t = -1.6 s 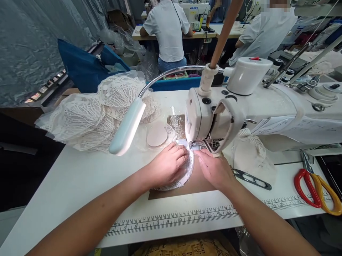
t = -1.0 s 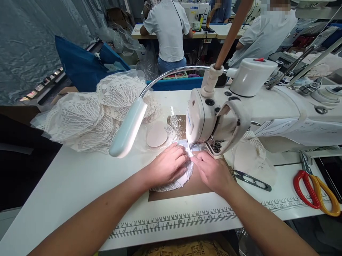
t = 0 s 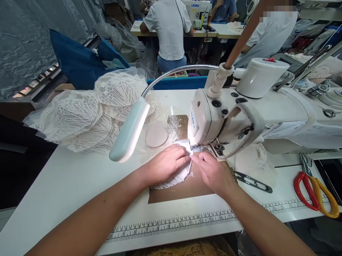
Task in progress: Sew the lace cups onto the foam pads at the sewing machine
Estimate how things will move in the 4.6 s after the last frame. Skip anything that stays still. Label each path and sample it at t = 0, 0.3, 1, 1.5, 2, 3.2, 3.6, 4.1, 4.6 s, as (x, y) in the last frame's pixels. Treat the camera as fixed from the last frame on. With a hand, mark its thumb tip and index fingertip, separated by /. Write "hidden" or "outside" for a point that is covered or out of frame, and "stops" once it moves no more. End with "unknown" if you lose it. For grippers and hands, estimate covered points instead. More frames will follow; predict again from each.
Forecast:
white lace cup with large foam pad: (176, 168) (177, 168) (178, 162) (176, 155) (176, 152) (177, 150) (176, 149) (173, 144) (172, 144)
left hand: (187, 162)/(191, 161) (190, 158)/(191, 158) (184, 159)/(193, 153) (184, 158)/(188, 149) (178, 163)/(190, 161) (189, 166)/(190, 151) (186, 163)/(193, 156) (185, 158)/(192, 154) (184, 157)/(188, 148)
right hand: (204, 164)/(191, 156) (203, 161)/(192, 153) (204, 163)/(192, 156) (203, 161)/(191, 153) (204, 164)/(191, 160) (203, 170)/(192, 168) (203, 170)/(193, 168) (204, 163)/(192, 155) (203, 163)/(191, 154)

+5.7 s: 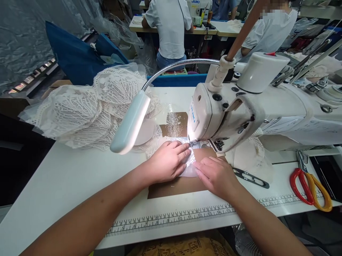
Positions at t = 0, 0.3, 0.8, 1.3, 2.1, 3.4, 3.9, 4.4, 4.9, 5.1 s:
white lace cup with large foam pad: (174, 155) (172, 151) (170, 143) (167, 143) (179, 188) (183, 170) (179, 159) (177, 155) (175, 152) (176, 150)
black thread snips: (251, 178) (251, 178) (251, 178) (251, 178) (239, 174) (198, 168) (197, 167) (197, 168) (197, 172) (197, 168)
left hand: (186, 164)/(191, 152) (183, 160)/(190, 154) (176, 151)/(186, 145) (180, 150)/(182, 139) (178, 177)/(182, 152) (185, 167)/(192, 161) (180, 160)/(191, 152) (181, 155)/(189, 147) (181, 161)/(191, 156) (180, 159)/(190, 153)
right hand: (198, 169)/(194, 166) (200, 166)/(193, 163) (194, 160)/(189, 152) (199, 163)/(192, 155) (247, 180)/(232, 165) (205, 168)/(191, 159) (204, 167)/(191, 157) (204, 167)/(192, 158) (206, 170)/(193, 162) (203, 166)/(191, 158)

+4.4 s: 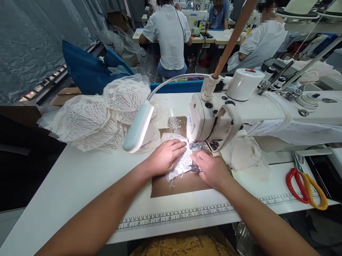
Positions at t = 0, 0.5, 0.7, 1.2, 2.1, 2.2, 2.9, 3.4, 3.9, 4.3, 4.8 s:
white lace cup with large foam pad: (177, 156) (176, 154) (177, 152) (173, 147) (178, 197) (181, 202) (185, 196) (176, 207) (180, 209) (182, 212) (183, 209)
black thread snips: (197, 169) (197, 172) (196, 169) (199, 165) (202, 187) (203, 176) (203, 171) (201, 182) (194, 177) (196, 181) (196, 178)
left hand: (181, 156)/(188, 149) (181, 162)/(191, 157) (181, 160)/(190, 154) (177, 152)/(181, 143) (173, 180)/(181, 171) (175, 180)/(180, 176) (165, 179)/(166, 177) (168, 189)/(165, 190) (185, 183)/(187, 185) (187, 187)/(190, 188) (187, 182)/(191, 181)
right hand: (203, 168)/(192, 160) (206, 171)/(193, 164) (203, 167)/(191, 159) (200, 165)/(190, 154) (193, 192)/(186, 191) (191, 180)/(190, 177) (195, 175)/(195, 178) (193, 188)/(197, 188) (192, 182)/(185, 173) (191, 186)/(188, 180) (189, 182)/(186, 171)

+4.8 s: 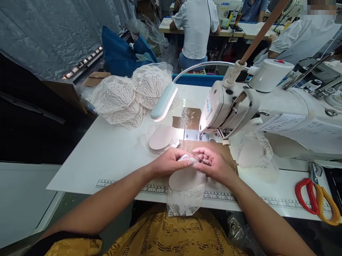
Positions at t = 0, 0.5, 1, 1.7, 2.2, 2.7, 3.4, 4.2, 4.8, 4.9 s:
white lace cup with large foam pad: (186, 183) (191, 182) (190, 172) (187, 157) (187, 155) (184, 152) (184, 149) (184, 149) (178, 182) (177, 178)
black thread snips: (202, 161) (204, 160) (204, 162) (202, 154) (202, 153) (202, 155) (201, 154) (206, 153) (198, 172) (197, 169)
pile of white lace cups: (130, 94) (130, 94) (130, 94) (130, 94) (130, 94) (130, 94) (130, 94) (130, 94) (130, 94) (126, 100)
left hand: (193, 162)/(197, 164) (189, 155)/(186, 157) (190, 150)/(189, 151) (192, 133)/(194, 135) (196, 149)/(200, 142) (192, 144)/(199, 144) (193, 144)/(195, 146) (189, 144)/(195, 143) unknown
right hand: (195, 163)/(193, 155) (198, 161)/(198, 162) (201, 161)/(198, 161) (209, 154)/(199, 143) (207, 152)/(200, 147) (208, 154)/(200, 148) (207, 151)/(200, 144) (209, 153)/(198, 143) (204, 170)/(190, 167) (203, 170)/(190, 168)

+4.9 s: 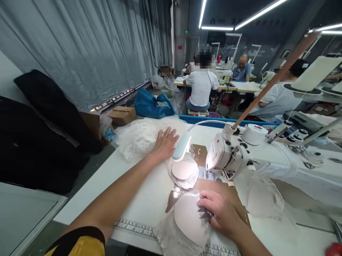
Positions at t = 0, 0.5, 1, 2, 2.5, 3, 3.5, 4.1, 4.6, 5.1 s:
white lace cup with large foam pad: (186, 220) (185, 211) (174, 212) (169, 206) (169, 206) (169, 206) (169, 206) (169, 206) (174, 226) (190, 231)
black thread snips: (206, 213) (205, 212) (194, 191) (176, 158) (178, 138) (171, 152) (176, 129) (180, 122) (191, 167) (209, 239)
pile of white lace cups: (150, 137) (149, 139) (150, 139) (149, 140) (146, 144) (150, 144) (145, 140) (151, 137) (150, 134) (150, 134)
left hand: (176, 147)/(179, 137) (167, 151)/(171, 141) (126, 168)/(132, 149) (129, 155)/(133, 154) (125, 140)/(130, 136) (134, 151)/(132, 139) (127, 127)/(132, 130) (126, 123)/(127, 120) (149, 164)/(155, 159) (192, 170)/(196, 160)
right hand: (213, 214)/(199, 210) (209, 213)/(199, 211) (193, 201)/(178, 193) (176, 157)/(175, 160) (172, 140)/(173, 142) (165, 152)/(169, 153) (169, 130)/(170, 132) (176, 119)/(175, 118) (193, 199)/(179, 191) (217, 242)/(204, 234)

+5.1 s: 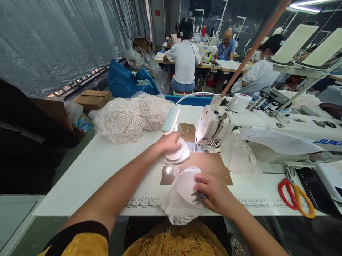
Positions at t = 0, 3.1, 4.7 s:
white lace cup with large foam pad: (183, 193) (217, 196) (207, 196)
white lace cup with small foam pad: (176, 151) hidden (176, 173)
black thread snips: (200, 196) (206, 161) (199, 156)
right hand: (206, 197)/(195, 194) (198, 162)/(196, 159) (193, 159)/(190, 161)

